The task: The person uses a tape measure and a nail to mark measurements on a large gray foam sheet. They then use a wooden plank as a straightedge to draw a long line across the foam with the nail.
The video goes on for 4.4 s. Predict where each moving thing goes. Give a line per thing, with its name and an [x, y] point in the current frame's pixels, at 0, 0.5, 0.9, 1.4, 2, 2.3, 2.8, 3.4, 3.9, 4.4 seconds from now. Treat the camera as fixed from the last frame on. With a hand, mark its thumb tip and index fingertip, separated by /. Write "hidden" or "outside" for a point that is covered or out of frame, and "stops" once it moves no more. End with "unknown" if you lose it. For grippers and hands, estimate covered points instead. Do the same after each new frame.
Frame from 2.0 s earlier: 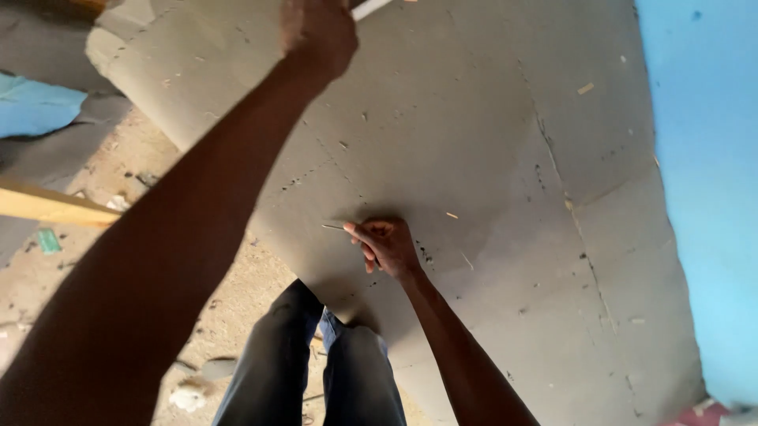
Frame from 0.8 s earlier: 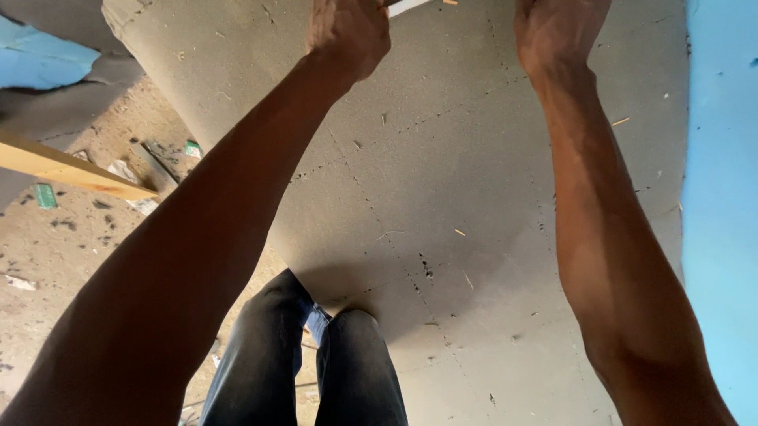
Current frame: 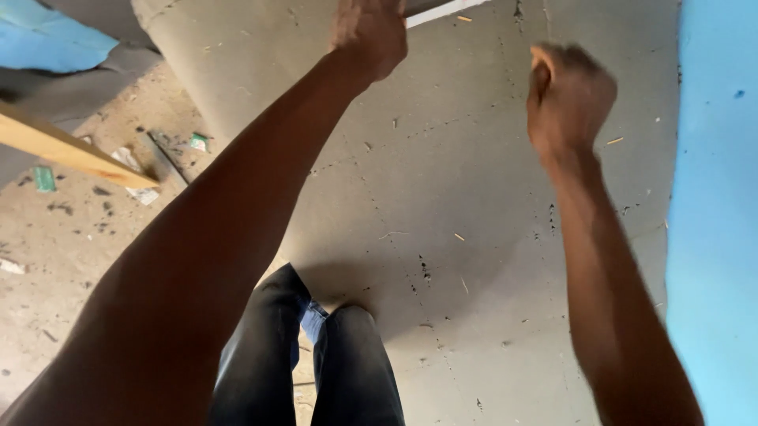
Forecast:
yellow tape measure: [417, 19] [248, 73] [224, 96] [241, 86] [249, 87] [250, 83] [253, 82] [251, 80] [245, 83] [192, 98]
metal nail: hidden [415, 280] [372, 307] [268, 300] hidden hidden hidden hidden hidden hidden
left hand: [392, 28]/[386, 23] [253, 70]/[244, 67] [229, 86]/[229, 90] [236, 85]/[230, 85] [248, 88]/[240, 84] [246, 82]/[235, 78] [249, 82]/[242, 45] [246, 80]/[239, 64] [242, 79]/[227, 81] [199, 87]/[190, 88]
right hand: [551, 77]/[538, 84] [427, 292]/[419, 277] [383, 320]/[379, 303] [273, 315]/[278, 302] [311, 209]/[313, 204] [335, 84]/[327, 80] [336, 75]/[318, 70] [357, 78]/[346, 91] [345, 75]/[328, 81] [354, 76]/[338, 85]

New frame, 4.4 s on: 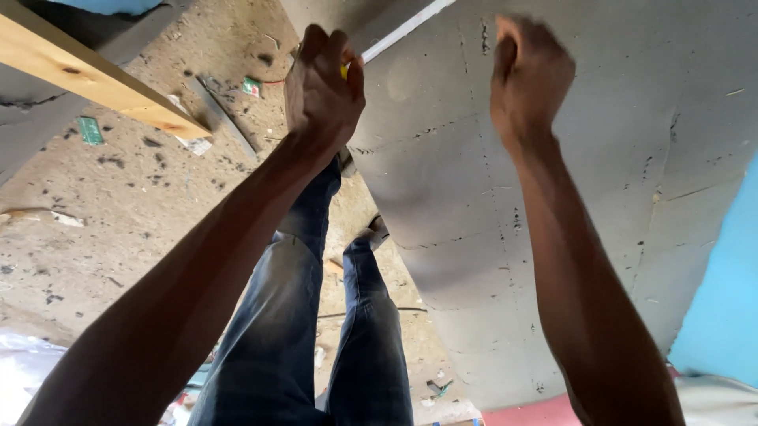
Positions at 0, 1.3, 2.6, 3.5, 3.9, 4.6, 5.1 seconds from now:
yellow tape measure: [349, 69] outside outside outside outside stops
long wooden plank: [89, 77] [89, 77] [89, 77] outside outside outside [191, 116]
left hand: [355, 56]/[350, 59] outside outside unknown
right hand: [521, 43]/[506, 54] outside outside outside unknown

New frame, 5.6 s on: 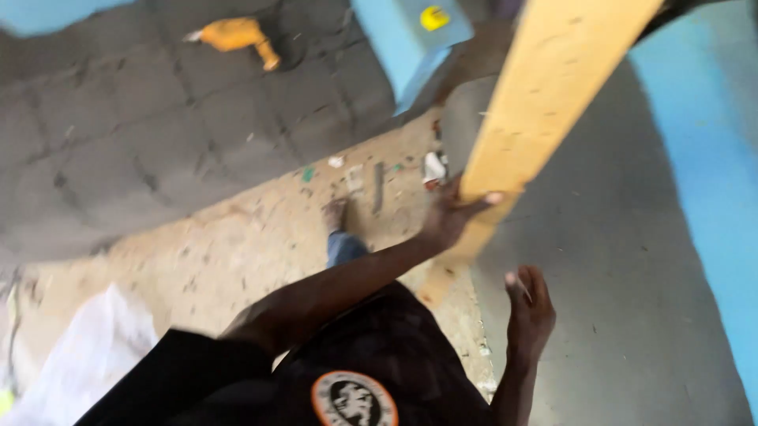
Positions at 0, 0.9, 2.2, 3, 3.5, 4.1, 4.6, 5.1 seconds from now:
metal nail: [522, 288] [561, 330] [600, 334] [594, 321] [597, 322] [597, 326] [610, 330] [615, 374]
long wooden plank: [521, 130] [528, 276] [593, 319] [604, 327] [607, 325] [608, 329] [595, 319] [590, 310]
left hand: [514, 195]/[499, 177] [494, 231]/[486, 240] [546, 260]/[530, 260] [576, 261]/[558, 262] [582, 267]/[561, 268] [579, 272]/[561, 273] [542, 262]/[533, 262] [533, 262]/[528, 267]
right hand: [504, 274]/[531, 265] [518, 355]/[551, 332] [578, 356]/[595, 336] [575, 336]/[596, 323] [582, 338]/[597, 324] [584, 346]/[600, 329] [604, 342]/[602, 331] [590, 377]/[615, 373]

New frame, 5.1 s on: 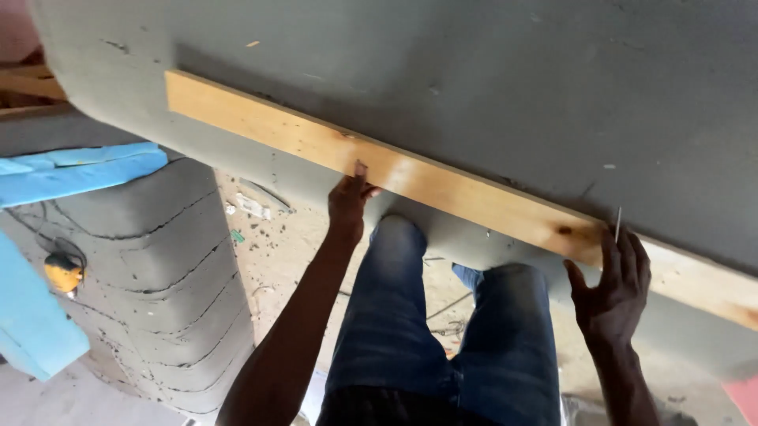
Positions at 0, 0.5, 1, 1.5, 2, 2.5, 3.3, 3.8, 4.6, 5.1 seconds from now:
metal nail: [618, 222] [628, 221] [639, 220] [630, 218] [629, 222] [630, 223] [621, 220] [616, 221] [608, 223] [643, 229]
long wooden plank: [456, 193] [462, 193] [472, 190] [477, 194] [468, 192] [489, 199] [469, 194] [462, 193] [444, 187] [495, 207]
left hand: [362, 172]/[365, 183] [363, 180]/[361, 186] [364, 168]/[366, 178] [366, 166]/[371, 179] [363, 170]/[368, 179] [365, 168]/[372, 176] [360, 167]/[366, 177] [355, 173]/[359, 182] [365, 168]/[363, 192] [384, 171]/[323, 144]
right hand: [569, 265]/[607, 232] [572, 252]/[605, 230] [591, 257]/[626, 232] [589, 257]/[622, 228] [584, 254]/[615, 230] [586, 256]/[619, 231] [579, 255]/[613, 229] [568, 253]/[601, 232] [567, 249]/[598, 226] [604, 261]/[634, 231]

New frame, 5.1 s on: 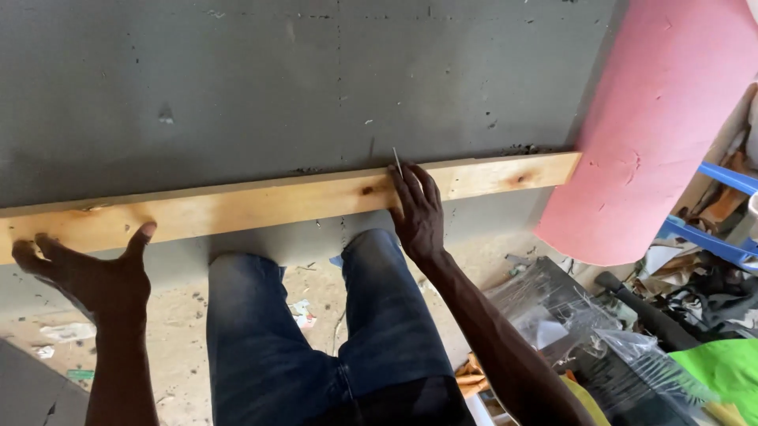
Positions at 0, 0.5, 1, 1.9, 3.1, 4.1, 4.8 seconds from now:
metal nail: [397, 161] [392, 156] [388, 161] [385, 155] hidden hidden outside
long wooden plank: [278, 202] [271, 198] [255, 201] [278, 194] [268, 182] [253, 192] [62, 227]
left hand: [149, 222]/[36, 234] [144, 215]/[31, 234] [141, 213]/[32, 230] [158, 212]/[24, 224] [127, 221]/[12, 241] [173, 198]/[34, 217] [93, 227]/[13, 241]
right hand: [385, 201]/[393, 165] [379, 196]/[387, 162] [380, 199]/[383, 166] [383, 199]/[383, 163] [556, 96]/[606, 60] [435, 115]/[449, 93] outside

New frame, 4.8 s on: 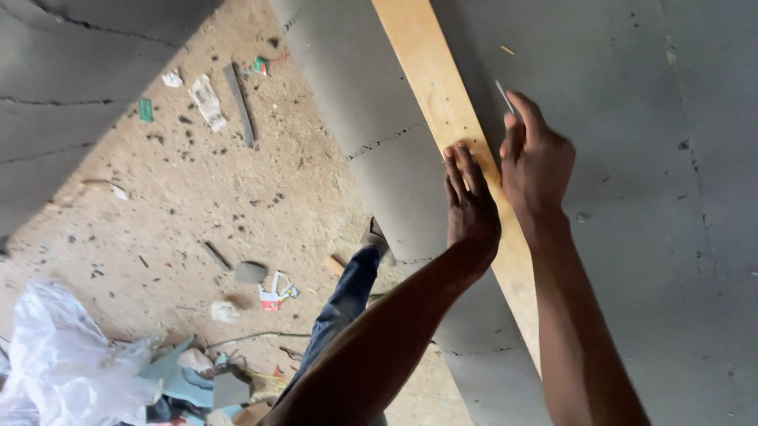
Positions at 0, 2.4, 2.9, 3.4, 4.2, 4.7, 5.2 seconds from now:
metal nail: [505, 97] outside hidden hidden hidden hidden [510, 203]
long wooden plank: [491, 189] hidden [508, 284] [519, 287] [513, 239] [518, 246] [447, 180]
right hand: [510, 116]/[510, 93] outside outside outside [579, 219]/[571, 198] [515, 303]/[559, 286] [452, 240]/[495, 211]

